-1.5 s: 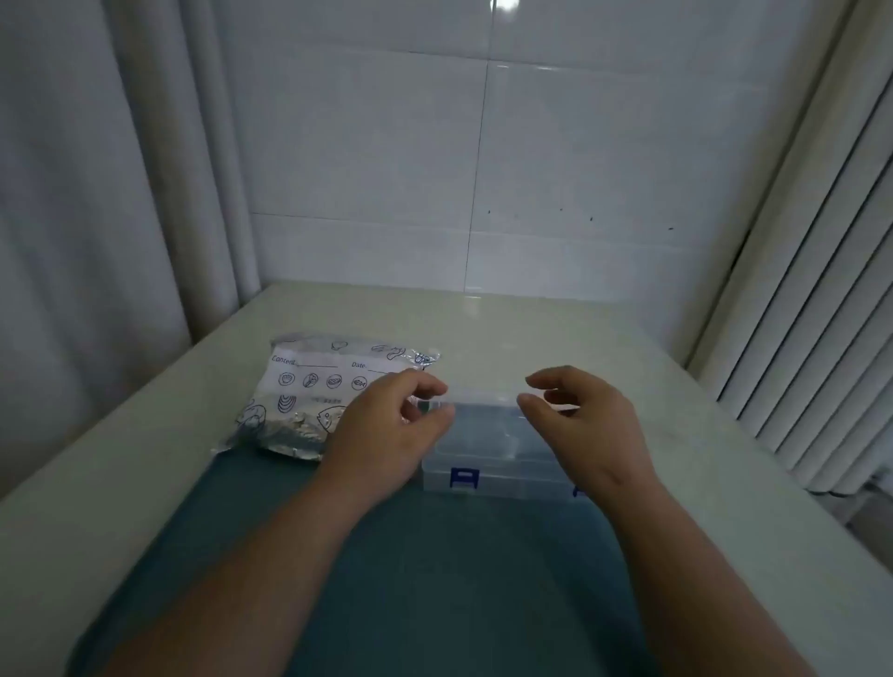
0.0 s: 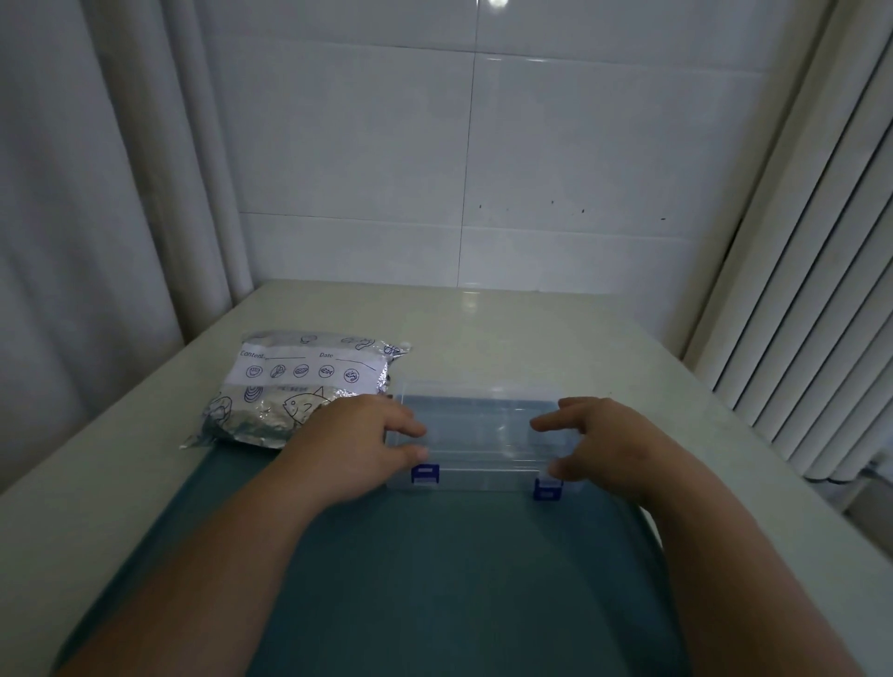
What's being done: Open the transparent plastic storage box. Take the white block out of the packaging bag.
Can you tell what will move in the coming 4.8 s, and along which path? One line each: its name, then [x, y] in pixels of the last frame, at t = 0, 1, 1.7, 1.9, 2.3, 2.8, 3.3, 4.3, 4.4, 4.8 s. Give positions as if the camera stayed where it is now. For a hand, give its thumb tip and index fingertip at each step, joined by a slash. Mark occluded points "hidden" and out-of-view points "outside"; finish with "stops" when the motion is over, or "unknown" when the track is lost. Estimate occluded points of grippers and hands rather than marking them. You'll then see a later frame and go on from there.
transparent plastic storage box with blue latches: [483, 441] [483, 446] [489, 447] [492, 455] [495, 454] [495, 455] stops
left hand: [427, 449]/[427, 424] [431, 460]/[428, 429] [427, 481]/[436, 430] [424, 468]/[435, 429] [425, 396]/[423, 384] [423, 385]/[423, 368] [429, 390]/[412, 308] [439, 426]/[447, 413] [433, 416]/[438, 401] [295, 354]/[252, 324]
right hand: [546, 471]/[527, 420] [545, 475]/[526, 430] [555, 469]/[538, 428] [555, 414]/[557, 407] [583, 345]/[586, 393] [608, 336]/[597, 394] [617, 326]/[620, 315] [558, 438]/[542, 425] [560, 432]/[542, 413] [473, 416]/[465, 398]

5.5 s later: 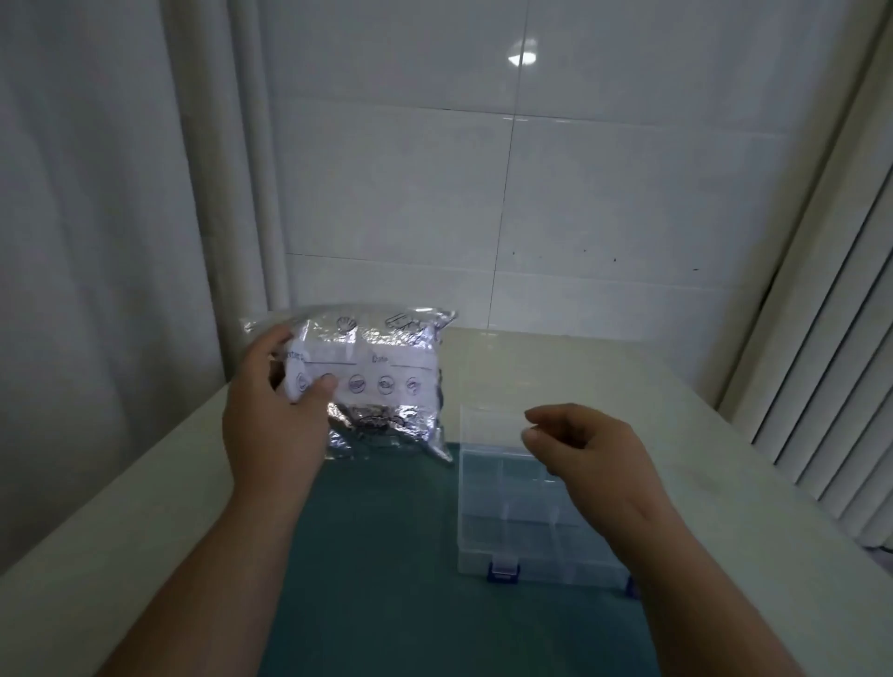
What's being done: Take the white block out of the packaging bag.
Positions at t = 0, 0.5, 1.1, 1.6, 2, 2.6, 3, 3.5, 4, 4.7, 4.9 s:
printed silver zip bag: [360, 380] [485, 413] [485, 429] [465, 430] [467, 436] [474, 441] [465, 448] [461, 394] [453, 421] [369, 425] [357, 435]
left hand: [333, 377]/[298, 327] [441, 412]/[426, 345] [485, 378]/[496, 341] [577, 351]/[572, 352] [457, 336]/[456, 341] [363, 350]/[360, 360] [385, 387]/[383, 394] [366, 373]/[377, 356] [387, 382]/[382, 411] [307, 372]/[310, 390] [314, 377]/[322, 398]
right hand: [526, 426]/[523, 406] [597, 376]/[579, 377] [577, 381]/[566, 368] [577, 383]/[562, 376] [593, 381]/[577, 382] [595, 381]/[580, 389] [543, 406]/[538, 430] [553, 397]/[534, 386] [520, 430]/[512, 448] [431, 441]/[447, 430] [421, 443]/[451, 422]

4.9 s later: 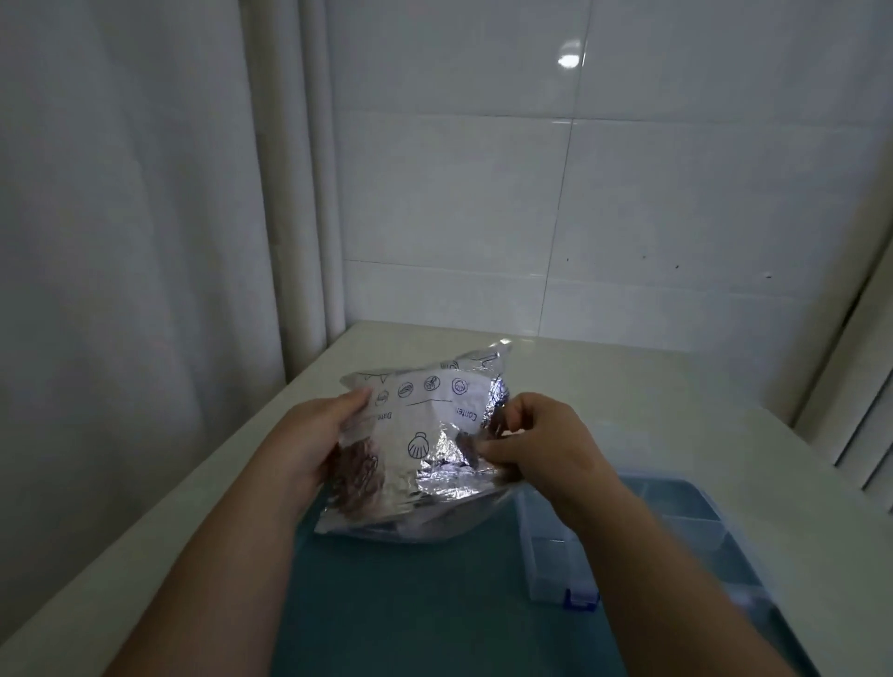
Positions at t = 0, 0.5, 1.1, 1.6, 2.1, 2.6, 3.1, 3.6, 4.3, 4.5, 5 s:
printed silver zip bag: [421, 444] [425, 459] [426, 452] [426, 437] [431, 427] [425, 429] [431, 430] [427, 429] [442, 434] stops
small stack of white cotton pads: hidden hidden hidden hidden [432, 511] [436, 491] [448, 483] [449, 483] [464, 482] [463, 479] [462, 474]
loose bunch of white cotton pads: hidden hidden [409, 568] [416, 547] [414, 564] [417, 569] [427, 560] stops
left hand: [377, 384]/[384, 404] [385, 381]/[394, 389] [390, 365]/[386, 365] [395, 391]/[398, 395] [388, 378]/[391, 392] [395, 427]/[396, 432] [382, 414]/[379, 418] [387, 391]/[375, 385] [462, 497]/[448, 468] [466, 503]/[439, 464] [466, 489]/[441, 463]
right hand: [482, 454]/[513, 435] [482, 404]/[484, 424] [456, 425]/[472, 423] [477, 405]/[505, 387] [483, 412]/[497, 428] [496, 427]/[512, 409] [495, 439]/[486, 463] [515, 417]/[503, 419] [559, 525]/[542, 517] [558, 529]/[540, 518] [565, 484]/[539, 471]

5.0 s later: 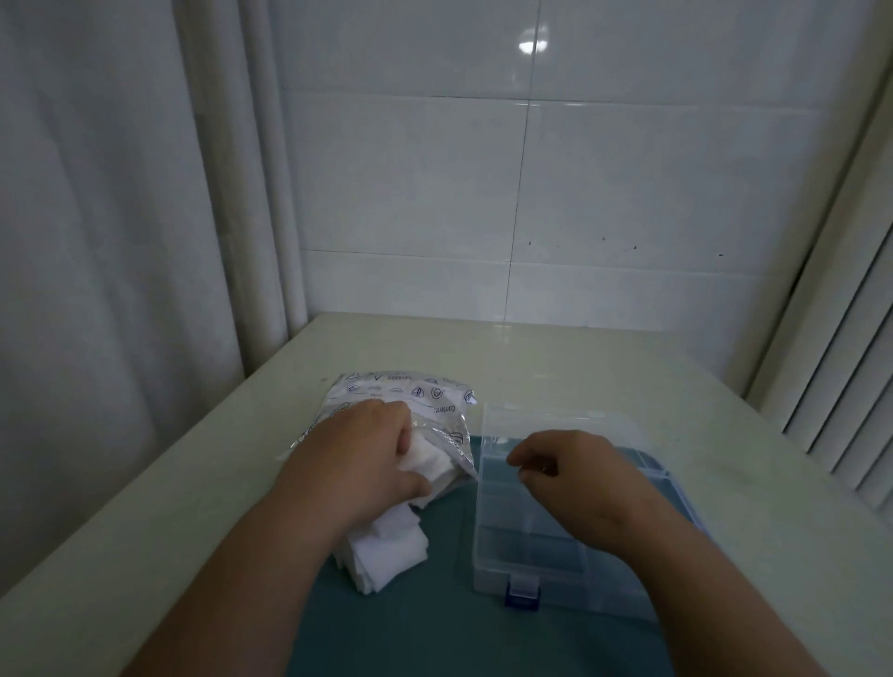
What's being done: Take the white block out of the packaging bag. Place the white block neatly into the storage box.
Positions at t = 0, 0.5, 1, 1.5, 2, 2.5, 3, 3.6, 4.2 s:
small stack of white cotton pads: [424, 459] [413, 449] [400, 410] [453, 401] [479, 419] [477, 430] [483, 438] [495, 480] [497, 485]
left hand: [427, 473]/[400, 449] [396, 445]/[402, 427] [402, 418]/[389, 373] [433, 397]/[414, 374] [458, 395]/[458, 384] [475, 418]/[459, 385] [477, 436]/[472, 389] [472, 438]/[494, 425] [477, 431]/[492, 440]
right hand: [526, 462]/[502, 451] [525, 449]/[503, 441] [518, 436]/[502, 429] [508, 399]/[513, 418] [495, 430]/[516, 432] [489, 420]/[509, 425] [499, 442]/[523, 422] [502, 501]/[504, 466] [483, 518]/[496, 458]

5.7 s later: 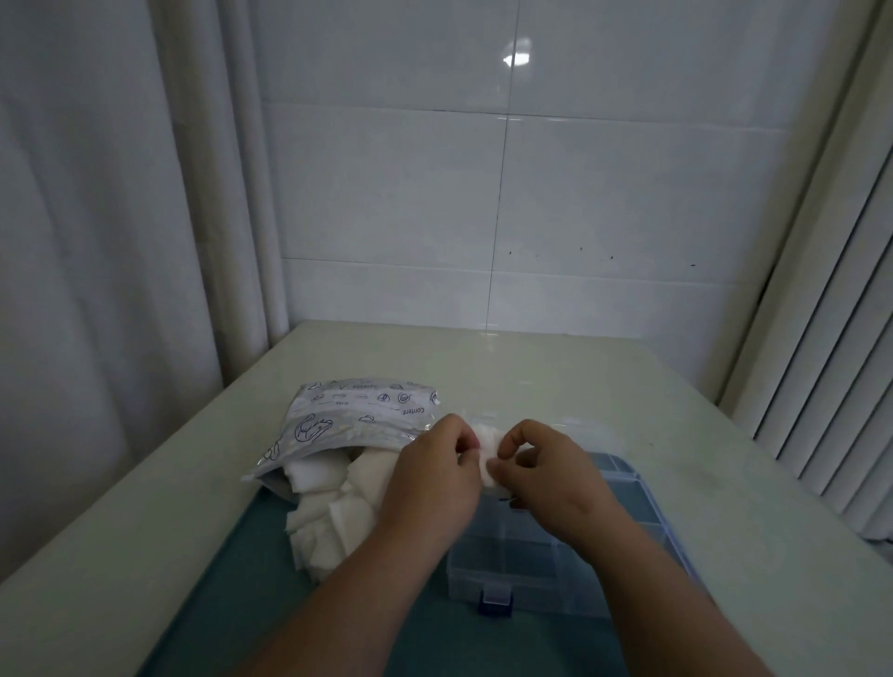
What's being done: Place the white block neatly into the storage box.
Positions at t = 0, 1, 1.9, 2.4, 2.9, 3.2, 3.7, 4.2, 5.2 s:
small stack of white cotton pads: [488, 461] [479, 489] [482, 510] [466, 514] stops
loose bunch of white cotton pads: [333, 536] [333, 536] [333, 536] [333, 536] [333, 536] [333, 536] [338, 562] [340, 554] [348, 528]
left hand: [472, 441]/[476, 446] [468, 478]/[473, 459] [466, 482]/[480, 459] [439, 445]/[463, 432] [396, 453]/[393, 453] [371, 471]/[338, 479] [374, 555]/[340, 520] [367, 554]/[349, 500] [378, 536]/[379, 473]
right hand: [484, 458]/[500, 460] [484, 488]/[483, 488] [495, 496]/[485, 494] [505, 457]/[491, 462] [473, 466]/[461, 463] [432, 487]/[426, 470] [395, 526]/[398, 509] [400, 525]/[399, 503] [432, 496]/[419, 483]

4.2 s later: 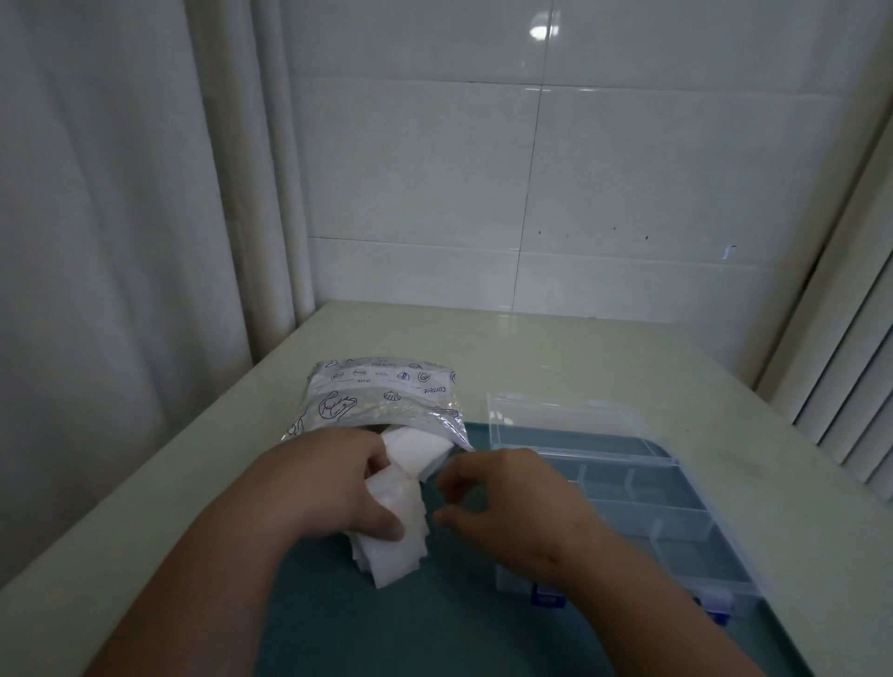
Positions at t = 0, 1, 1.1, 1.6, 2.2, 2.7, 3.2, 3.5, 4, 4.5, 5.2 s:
loose bunch of white cotton pads: [389, 525] [401, 499] [409, 477] [484, 430] [499, 463] [509, 451] [514, 454] [518, 452] [528, 437] [537, 443] [530, 427]
left hand: [402, 529]/[383, 475] [414, 511]/[413, 449] [423, 485]/[418, 440] [471, 427]/[475, 417] [476, 439]/[490, 433] [472, 431]/[504, 418] [503, 436]/[510, 423] [503, 438]/[506, 423] [496, 425]/[500, 406] [506, 447]/[520, 418] [492, 445]/[499, 403]
right hand: [435, 501]/[433, 479] [467, 473]/[453, 460] [489, 459]/[470, 450] [530, 408]/[519, 408] [503, 458]/[520, 443] [501, 451]/[513, 438] [505, 448]/[523, 428] [509, 449]/[525, 433] [542, 415]/[529, 397] [533, 412]/[543, 393] [570, 402]/[579, 402]

